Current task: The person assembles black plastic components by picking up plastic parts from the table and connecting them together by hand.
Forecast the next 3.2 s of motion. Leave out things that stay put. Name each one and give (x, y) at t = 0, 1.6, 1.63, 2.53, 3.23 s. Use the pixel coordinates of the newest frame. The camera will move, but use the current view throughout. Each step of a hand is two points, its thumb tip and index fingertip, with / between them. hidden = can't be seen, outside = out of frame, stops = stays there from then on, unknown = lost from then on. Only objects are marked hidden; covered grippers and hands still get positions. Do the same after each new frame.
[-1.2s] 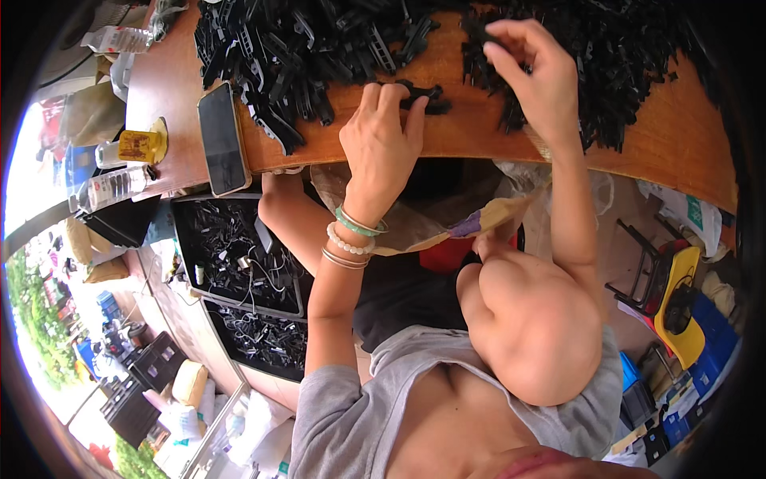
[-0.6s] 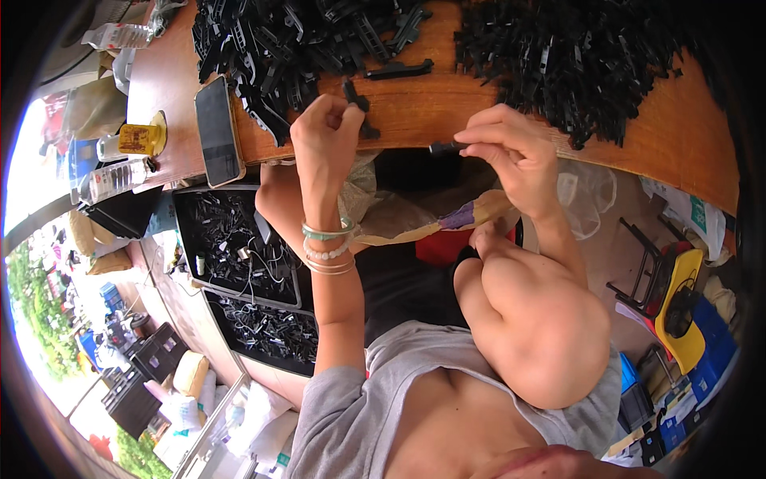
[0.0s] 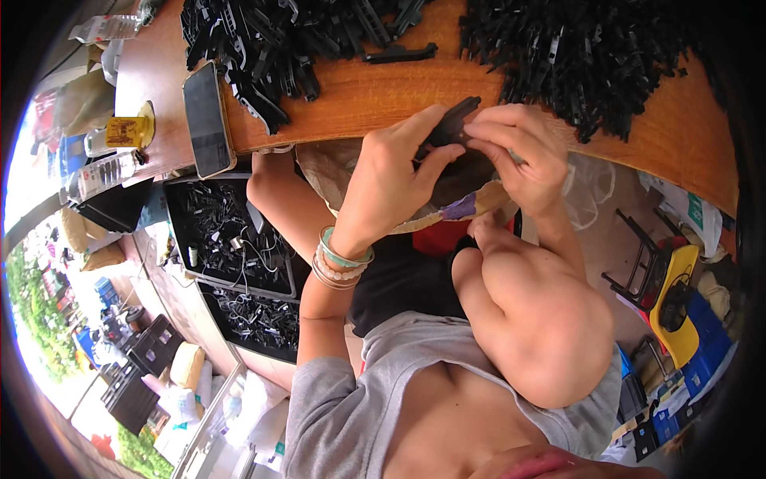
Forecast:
long black plastic part: (401, 54) (403, 87) (415, 92) (458, 115) hidden
left hand: (454, 148)/(446, 117) (399, 89)/(387, 95) (406, 88)/(396, 96) (459, 145)/(452, 103) (436, 164)/(441, 124)
right hand: (474, 136)/(471, 123) (486, 107)/(481, 97) (481, 120)/(474, 114) (484, 130)/(482, 117) (470, 158)/(464, 131)

